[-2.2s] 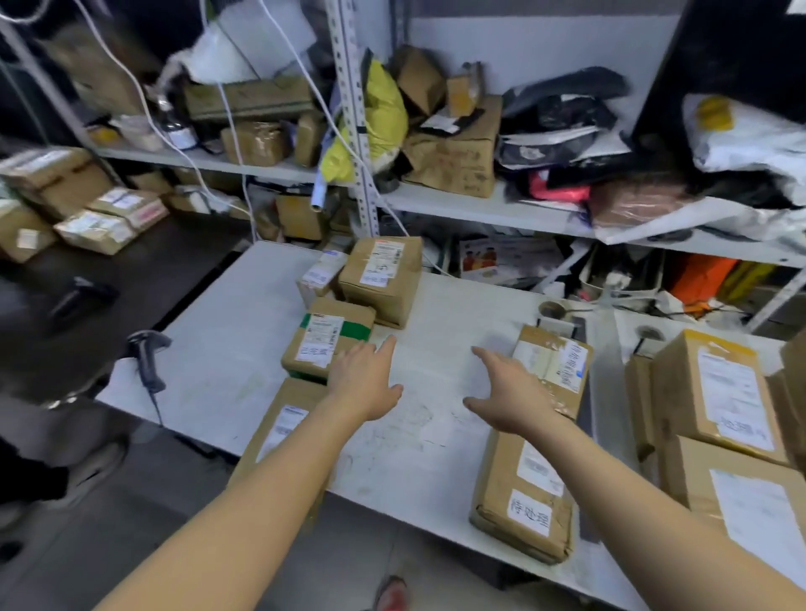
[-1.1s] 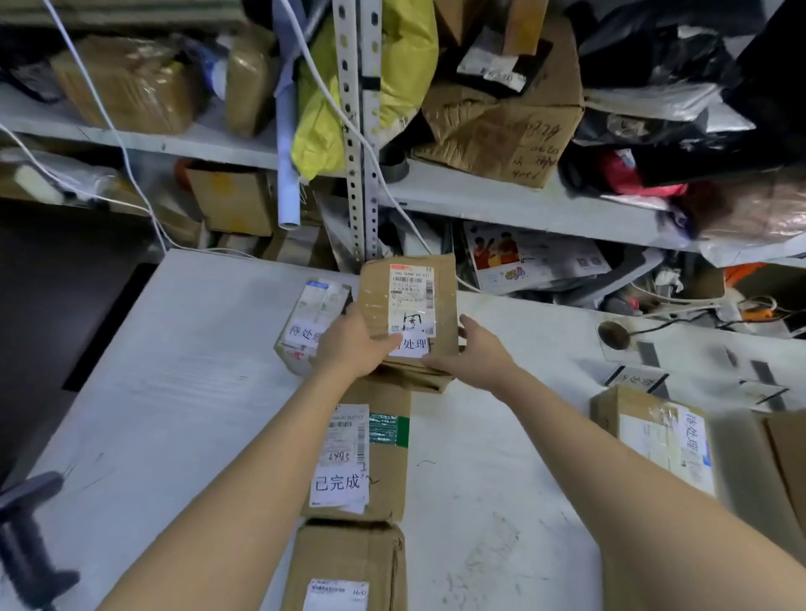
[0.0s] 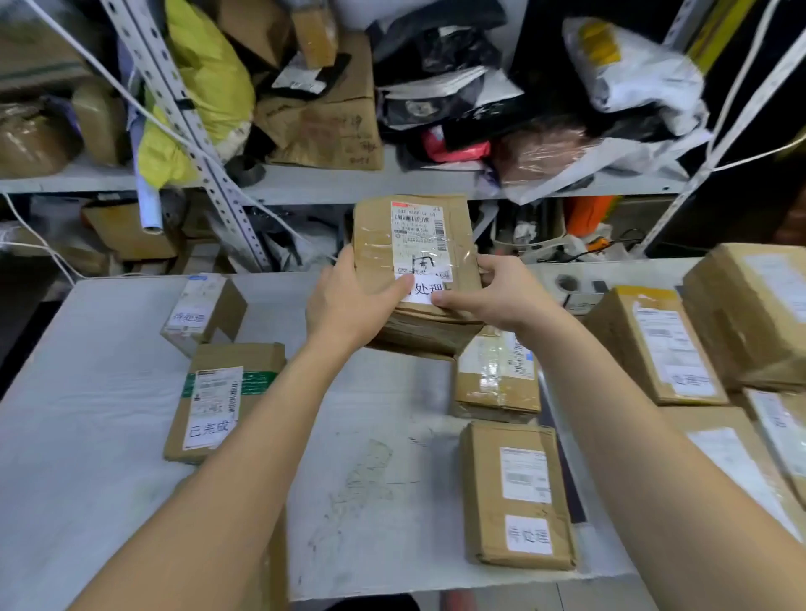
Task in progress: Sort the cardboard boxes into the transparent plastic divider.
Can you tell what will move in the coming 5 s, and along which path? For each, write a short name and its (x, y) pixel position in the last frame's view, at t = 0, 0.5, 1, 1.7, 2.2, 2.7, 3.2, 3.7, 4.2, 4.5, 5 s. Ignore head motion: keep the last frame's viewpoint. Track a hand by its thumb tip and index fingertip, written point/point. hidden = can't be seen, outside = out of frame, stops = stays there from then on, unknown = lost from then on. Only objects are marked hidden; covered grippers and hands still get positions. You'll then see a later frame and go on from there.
large taped cardboard box with red-marked label: (416, 267) (525, 334) (513, 340) (523, 340) stops
small narrow cardboard box with blue-marked label: (203, 311) (203, 311) (203, 311) (203, 311) (203, 311) (203, 311) (207, 299) (221, 264) (369, 342) (471, 439) (528, 496)
left hand: (419, 277)/(383, 259) (546, 352)/(500, 327) (533, 368)/(488, 334) (386, 353)/(342, 307) (204, 359)/(176, 330) (176, 326)/(159, 316) (189, 312)/(188, 299) (200, 281)/(193, 254) (368, 370)/(355, 333) (481, 473)/(454, 422) (539, 534)/(503, 472)
right hand: (438, 301)/(451, 277) (557, 370)/(566, 342) (546, 384)/(560, 344) (443, 347)/(446, 285) (275, 334)/(277, 288) (205, 329)/(231, 300) (197, 322)/(224, 299) (209, 294)/(234, 260) (372, 386)/(384, 335) (482, 489)/(487, 420) (552, 554)/(558, 473)

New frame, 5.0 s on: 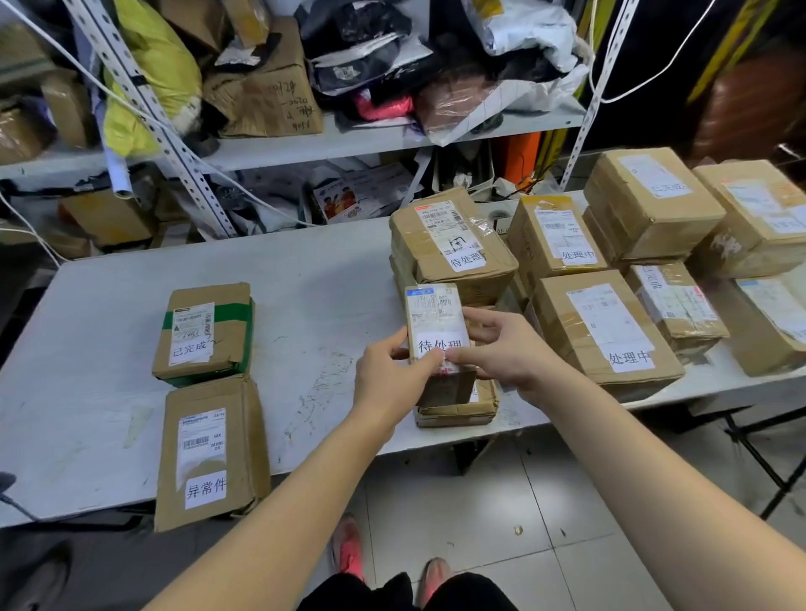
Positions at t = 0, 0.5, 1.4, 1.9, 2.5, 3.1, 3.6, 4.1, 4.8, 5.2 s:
small narrow cardboard box with blue-marked label: (438, 334) (454, 345) stops
cardboard box with green tape: (204, 333) (204, 333) (204, 333) (204, 333) (205, 311) (235, 222) (409, 192) (649, 148) (765, 222) (793, 271)
left hand: (439, 346)/(416, 317) (456, 361)/(433, 331) (226, 314)/(214, 283) (171, 336)/(163, 314) (192, 323)/(192, 318) (225, 225)/(229, 218) (387, 185)/(388, 179) (596, 139)/(582, 143) (723, 225)/(712, 225) (741, 278)/(717, 269)
right hand: (447, 355)/(455, 310) (459, 371)/(471, 326) (288, 301)/(296, 258) (230, 323)/(250, 294) (214, 324)/(248, 305) (252, 232)/(284, 213) (446, 209)/(462, 193) (680, 168)/(693, 152) (790, 234)/(782, 221) (795, 290)/(789, 269)

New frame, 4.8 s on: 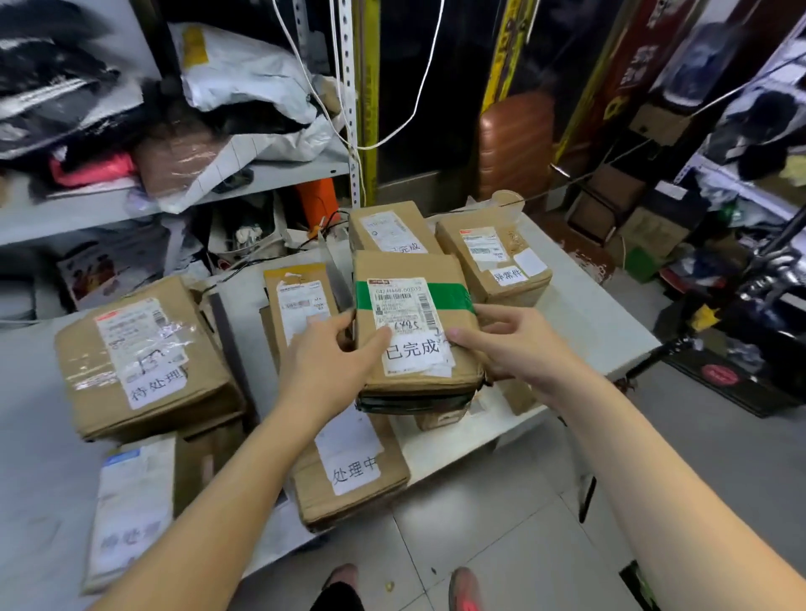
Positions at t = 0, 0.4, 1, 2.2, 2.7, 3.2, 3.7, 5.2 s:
cardboard box with green tape: (414, 328) (460, 357) (456, 351) (442, 349) stops
left hand: (391, 326)/(389, 322) (443, 362)/(430, 349) (450, 360)/(410, 339) outside outside outside outside outside
right hand: (453, 328)/(465, 300) (494, 362)/(492, 337) (487, 353)/(486, 324) outside outside outside outside outside/(80, 457)

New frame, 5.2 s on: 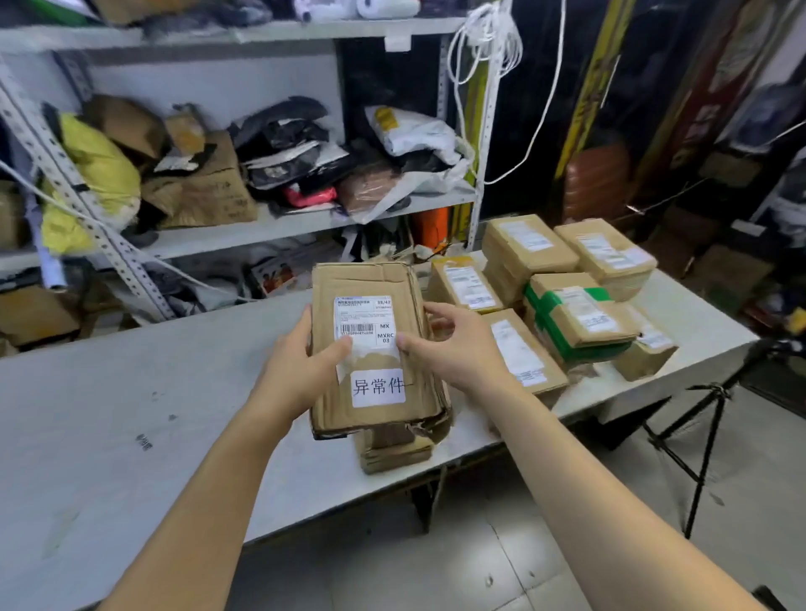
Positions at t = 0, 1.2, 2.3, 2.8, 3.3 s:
flat worn cardboard box labeled 异常件: (375, 348) (683, 277) (672, 327) stops
left hand: (353, 334)/(347, 303) (683, 270)/(650, 258) (666, 336)/(623, 312) (664, 332)/(626, 305) (671, 333)/(635, 302)
right hand: (404, 332)/(429, 300) (705, 261)/(700, 250) (689, 312)/(679, 300) stops

